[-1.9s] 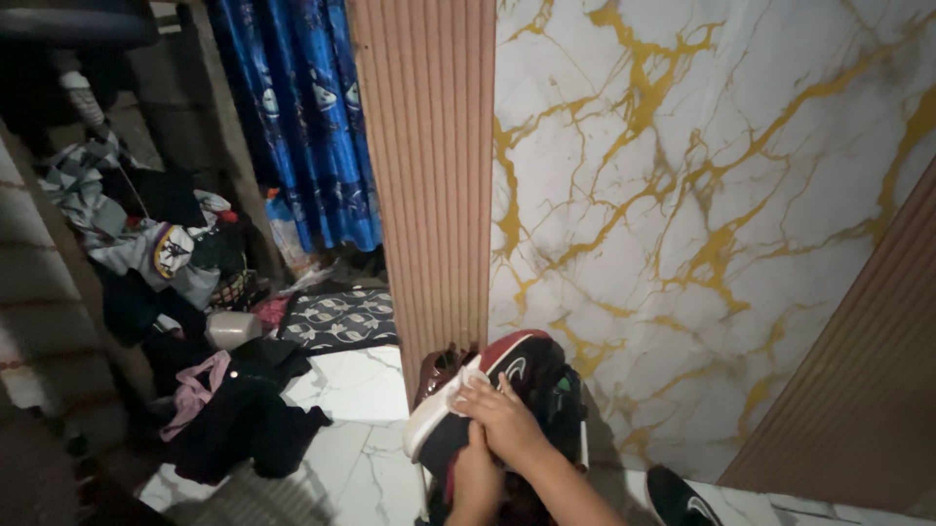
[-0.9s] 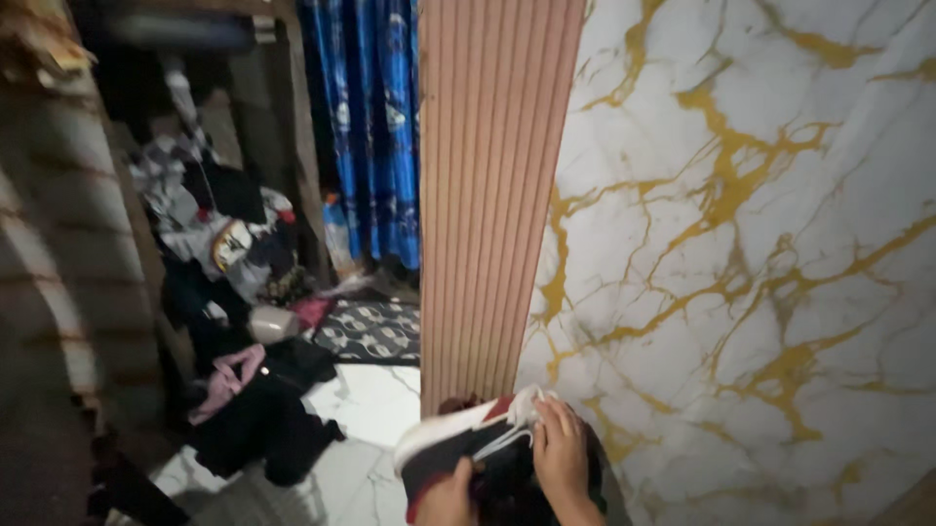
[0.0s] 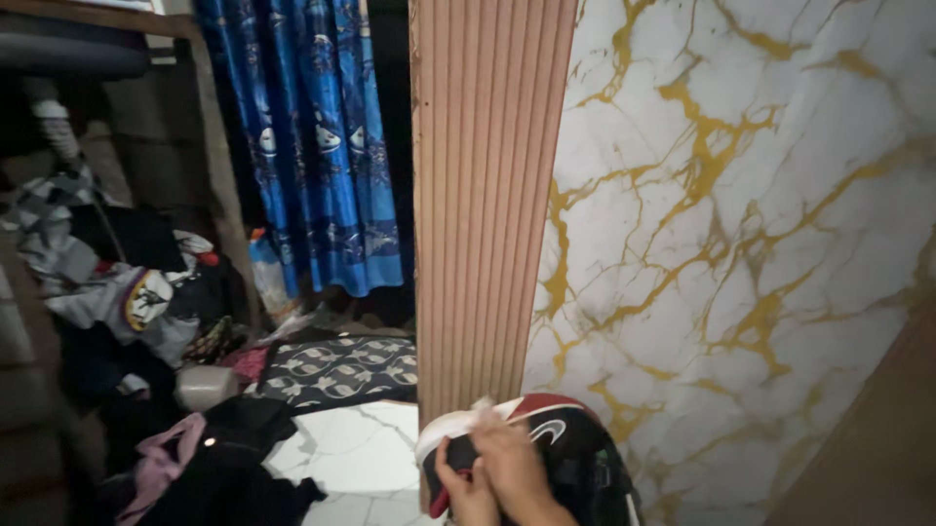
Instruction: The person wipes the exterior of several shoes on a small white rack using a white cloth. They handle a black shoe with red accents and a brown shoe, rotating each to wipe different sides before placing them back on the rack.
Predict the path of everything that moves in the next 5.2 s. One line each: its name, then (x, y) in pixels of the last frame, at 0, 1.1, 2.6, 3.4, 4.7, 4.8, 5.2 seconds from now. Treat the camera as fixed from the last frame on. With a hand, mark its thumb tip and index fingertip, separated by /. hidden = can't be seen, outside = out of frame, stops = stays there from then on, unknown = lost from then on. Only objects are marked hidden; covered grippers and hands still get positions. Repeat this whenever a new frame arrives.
black sneaker with red accents and white sole: (505, 443) (499, 434) (499, 441) (502, 439) (480, 416) stops
white cloth: (484, 412) (457, 421) (542, 391) (617, 390) (477, 426) (477, 451) (506, 452)
left hand: (480, 459)/(442, 437) (478, 458)/(436, 430) (490, 458)/(427, 433) (480, 471)/(425, 414) (462, 443)/(460, 412) (451, 442)/(450, 409) (473, 428)/(464, 410)
right hand: (488, 451)/(476, 425) (485, 462)/(468, 442) (558, 422)/(547, 403) (622, 401)/(630, 379) (508, 447)/(494, 436) (505, 464)/(492, 455) (511, 465)/(503, 454)

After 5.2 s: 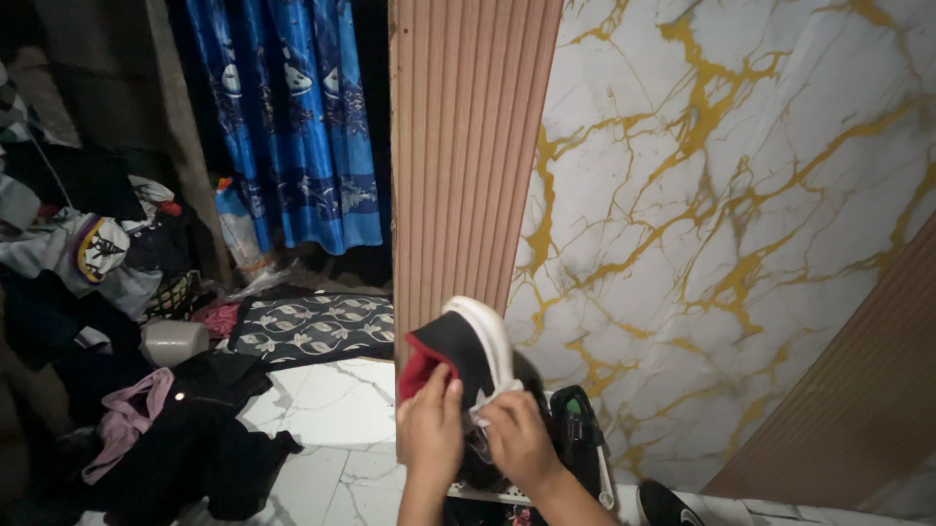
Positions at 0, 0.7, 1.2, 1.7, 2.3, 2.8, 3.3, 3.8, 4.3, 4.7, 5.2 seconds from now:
black sneaker with red accents and white sole: (465, 377) (457, 377) (462, 388) (475, 390) (455, 392) (447, 397) (469, 395) (458, 393) (447, 396) (467, 397) (460, 399)
white cloth: (486, 408) (466, 384) (499, 425) (501, 350) (486, 383) (512, 414) (485, 351) (497, 365) (492, 400) (526, 367) (483, 363)
left hand: (454, 385)/(445, 369) (452, 392)/(443, 379) (456, 389)/(436, 378) (478, 393)/(460, 390) (447, 386)/(431, 389) (429, 382)/(416, 388) (472, 394)/(453, 403) (457, 391)/(440, 400) (430, 386)/(426, 390) (425, 384)/(445, 378) (434, 393)/(463, 405)
right hand: (491, 421)/(483, 410) (491, 402)/(475, 374) (521, 427)/(503, 412) (530, 362)/(520, 338) (505, 403)/(487, 382) (535, 412)/(521, 411) (498, 368)/(503, 339) (500, 386)/(492, 374) (511, 418)/(496, 408) (538, 380)/(531, 365) (488, 389)/(470, 372)

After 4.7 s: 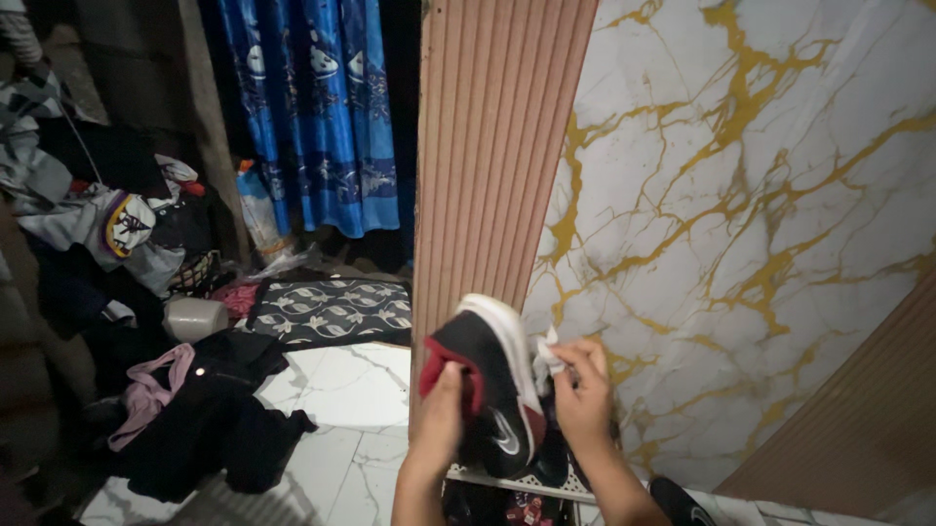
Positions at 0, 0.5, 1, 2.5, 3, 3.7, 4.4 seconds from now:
black sneaker with red accents and white sole: (486, 383) (480, 384) (473, 387) (527, 416) (557, 419) (515, 423) (482, 387)
white cloth: (547, 357) (506, 349) (516, 378) (537, 356) (587, 373) (543, 408) (513, 370)
left hand: (445, 367)/(464, 363) (454, 377)/(482, 391) (419, 370)/(472, 389) (521, 402)/(523, 388) (527, 398)/(525, 378) (501, 388)/(499, 373) (473, 389)/(451, 371)
right hand: (558, 370)/(552, 355) (510, 375)/(493, 357) (521, 408)/(510, 399) (560, 382)/(546, 368) (583, 382)/(574, 371) (534, 401)/(536, 393) (534, 388)/(534, 380)

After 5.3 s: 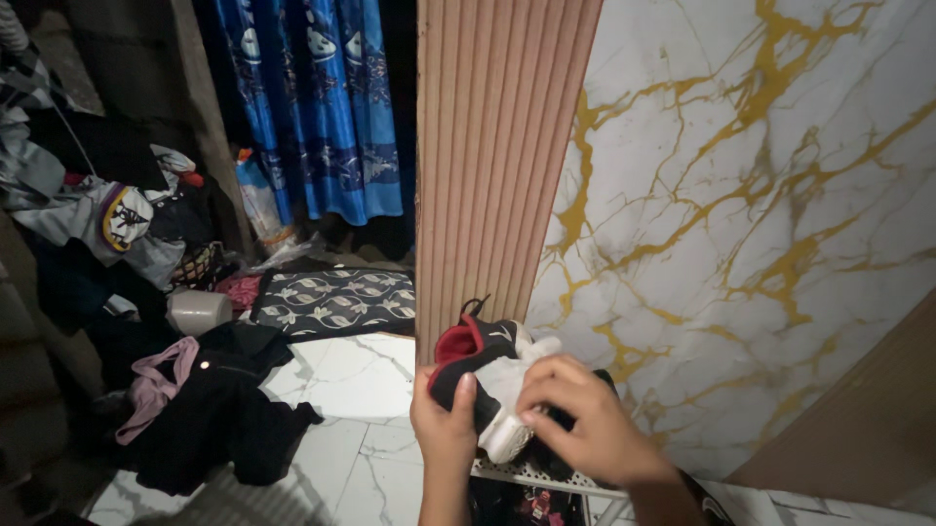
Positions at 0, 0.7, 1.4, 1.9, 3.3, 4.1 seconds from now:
black sneaker with red accents and white sole: (483, 380) (508, 393) (522, 392) (534, 404) (502, 404) (473, 401)
white cloth: (515, 374) (560, 352) (544, 410) (569, 404) (521, 426) (510, 384)
left hand: (469, 377)/(456, 375) (493, 384)/(474, 379) (530, 388)/(509, 387) (544, 402)/(520, 398) (496, 404)/(475, 408) (442, 400)/(431, 407)
right hand: (527, 419)/(530, 413) (570, 367)/(570, 350) (551, 433)/(551, 412) (578, 424)/(572, 406) (534, 438)/(527, 422) (516, 400)/(515, 385)

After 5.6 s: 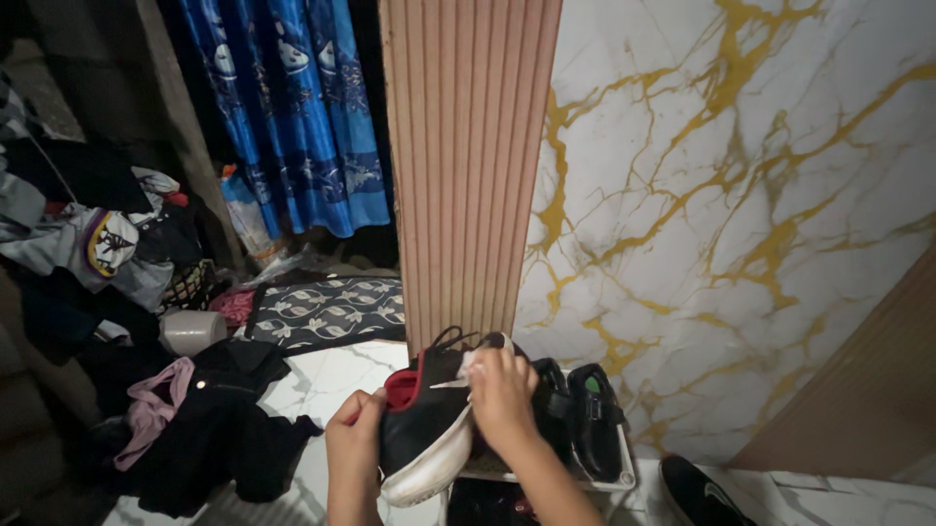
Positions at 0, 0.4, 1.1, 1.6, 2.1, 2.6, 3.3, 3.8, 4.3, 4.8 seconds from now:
black sneaker with red accents and white sole: (436, 416) (437, 413) (430, 401) (435, 396) (438, 401) (445, 396) (437, 404) (422, 400) stops
white cloth: (474, 364) (502, 354) (455, 410) (395, 476) (458, 425) (408, 473) (431, 443) (462, 407) (507, 349) (487, 345)
left hand: (379, 393)/(381, 421) (373, 390)/(378, 423) (346, 382)/(363, 415) (357, 379)/(371, 417) (369, 379)/(377, 422) (378, 376)/(384, 418) (364, 384)/(374, 414) (341, 386)/(359, 407) stops
right hand: (472, 372)/(475, 360) (503, 360)/(509, 354) (451, 422)/(454, 421) (408, 492)/(408, 482) (443, 434)/(454, 421) (411, 498)/(408, 480) (430, 461)/(443, 451) (470, 410)/(470, 401) (522, 349)/(518, 333) (485, 360)/(490, 336)

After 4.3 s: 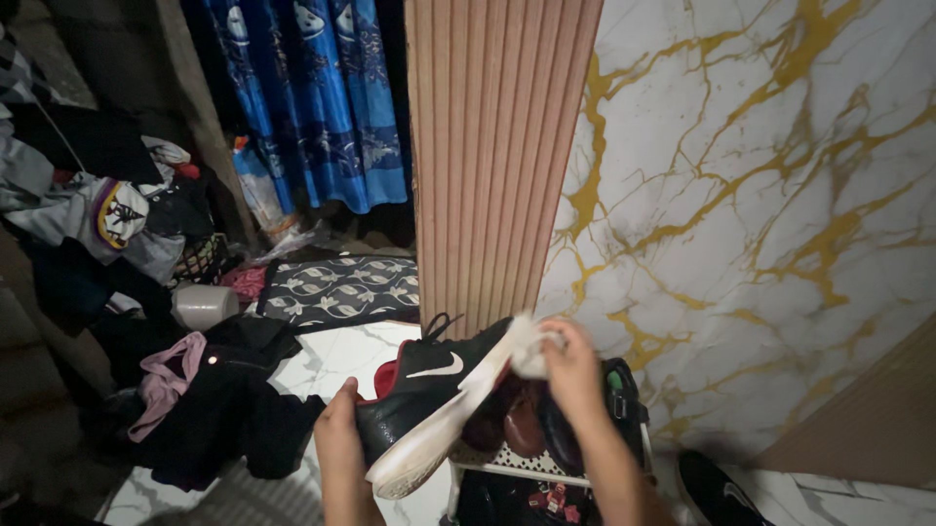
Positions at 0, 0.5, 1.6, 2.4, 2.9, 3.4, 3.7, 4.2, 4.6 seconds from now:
black sneaker with red accents and white sole: (436, 397) (434, 399) (445, 410) (449, 409) (441, 404) (448, 399) (457, 401) stops
white cloth: (528, 345) (507, 341) (522, 347) (514, 361) (520, 345) (486, 428) (458, 442) outside (477, 397)
left hand: (347, 381)/(365, 404) (348, 383)/(367, 402) (371, 387)/(380, 415) (374, 396)/(382, 416) (366, 395)/(378, 411) (368, 392)/(382, 402) (378, 391)/(392, 411) (387, 388)/(393, 415) (380, 391)/(387, 416)
right hand: (544, 346)/(541, 328) (505, 357)/(511, 331) (535, 357)/(531, 343) (522, 376)/(517, 361) (528, 362)/(524, 349) (488, 422)/(483, 408) (481, 454)/(466, 442) outside/(413, 514) (512, 417)/(505, 400)

